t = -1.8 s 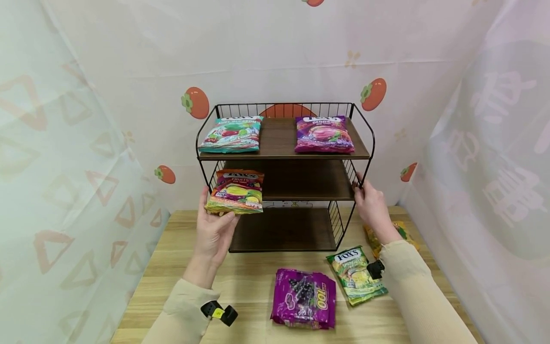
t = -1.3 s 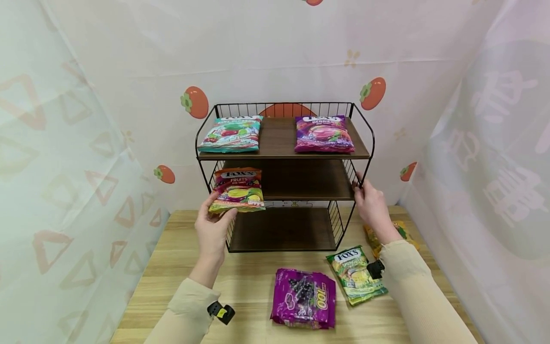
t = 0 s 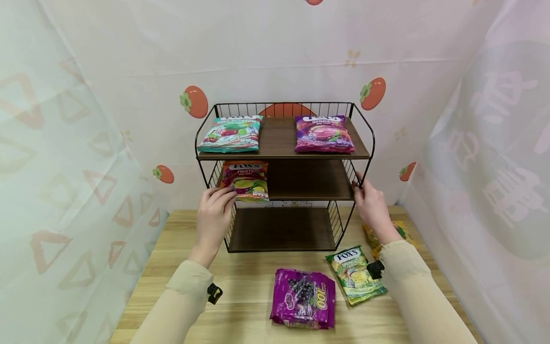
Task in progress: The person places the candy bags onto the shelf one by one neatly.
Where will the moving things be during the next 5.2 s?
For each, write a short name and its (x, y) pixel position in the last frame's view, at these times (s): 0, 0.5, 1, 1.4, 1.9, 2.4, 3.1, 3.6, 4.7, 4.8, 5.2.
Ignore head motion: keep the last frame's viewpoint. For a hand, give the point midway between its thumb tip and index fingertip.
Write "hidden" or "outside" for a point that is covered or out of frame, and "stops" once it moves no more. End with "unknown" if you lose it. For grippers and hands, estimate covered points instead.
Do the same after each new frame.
left hand: (231, 195) (231, 189) (226, 187) (197, 186) (195, 176) (202, 169) (204, 174) stops
right hand: (354, 180) (354, 179) (354, 180) (354, 179) (359, 190) (364, 230) (359, 258) (357, 266) stops

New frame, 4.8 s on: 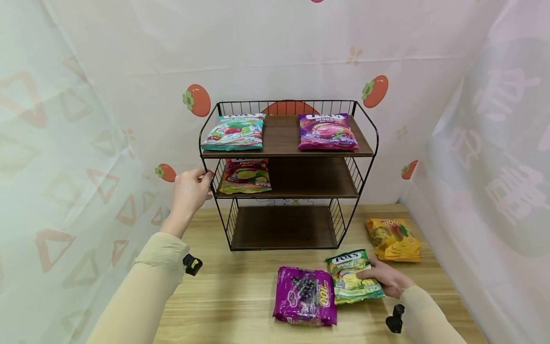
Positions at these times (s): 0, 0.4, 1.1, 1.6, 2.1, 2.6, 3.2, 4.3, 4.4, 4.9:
green and yellow Fox's candy bag: (353, 276) (353, 275) (342, 269) (337, 262) (334, 258) (335, 250) (337, 236) (336, 226) (337, 225) (338, 220)
right hand: (360, 270) (362, 267) (349, 257) (344, 250) (336, 248) (337, 239) (340, 225) (341, 216) (341, 215) (342, 210)

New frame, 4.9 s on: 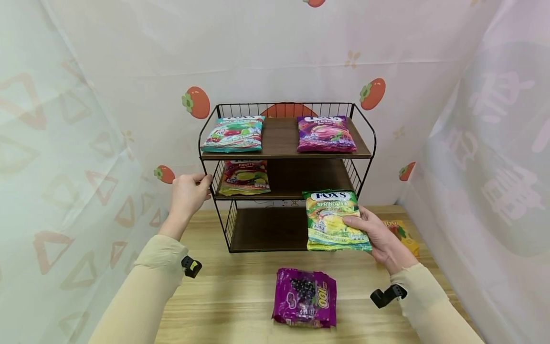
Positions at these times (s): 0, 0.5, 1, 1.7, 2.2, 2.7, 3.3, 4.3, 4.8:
green and yellow Fox's candy bag: (336, 221) (335, 214) (334, 207) (333, 200) (333, 200) (332, 200) (329, 199) stops
right hand: (341, 211) (341, 205) (341, 200) (343, 196) (349, 201) (348, 208) (335, 217) stops

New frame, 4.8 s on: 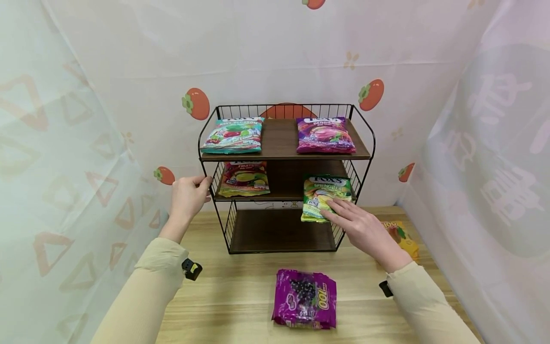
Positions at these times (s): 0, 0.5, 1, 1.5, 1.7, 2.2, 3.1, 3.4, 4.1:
green and yellow Fox's candy bag: (327, 198) (327, 191) (328, 186) (326, 185) (325, 184) (326, 179) stops
right hand: (331, 215) (329, 207) (329, 201) (326, 200) (326, 199) (328, 193) stops

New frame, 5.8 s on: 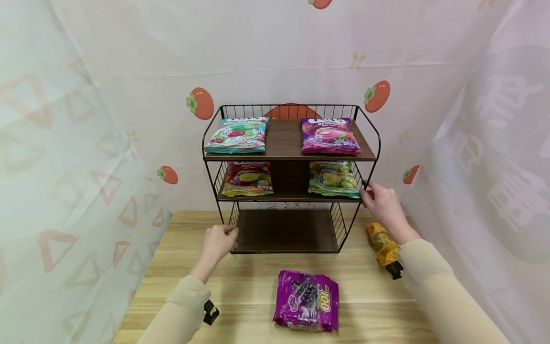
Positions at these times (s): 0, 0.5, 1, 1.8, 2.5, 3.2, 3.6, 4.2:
purple grape candy bag: (307, 301) (307, 301) (307, 301) (310, 305) (305, 304) (305, 305) (303, 305) (293, 290)
left hand: (232, 229) (266, 252) (292, 271) (294, 286) (289, 296) (290, 295) (288, 293) (277, 278)

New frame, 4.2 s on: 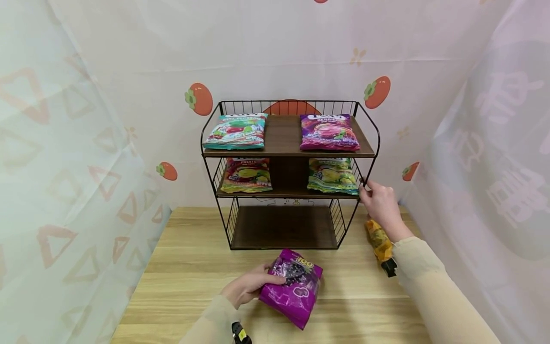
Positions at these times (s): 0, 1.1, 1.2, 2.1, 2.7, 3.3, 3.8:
purple grape candy bag: (291, 287) (282, 272) (281, 268) (270, 257) (264, 253) stops
left hand: (276, 275) (264, 265) (262, 263) (248, 255) (243, 252) stops

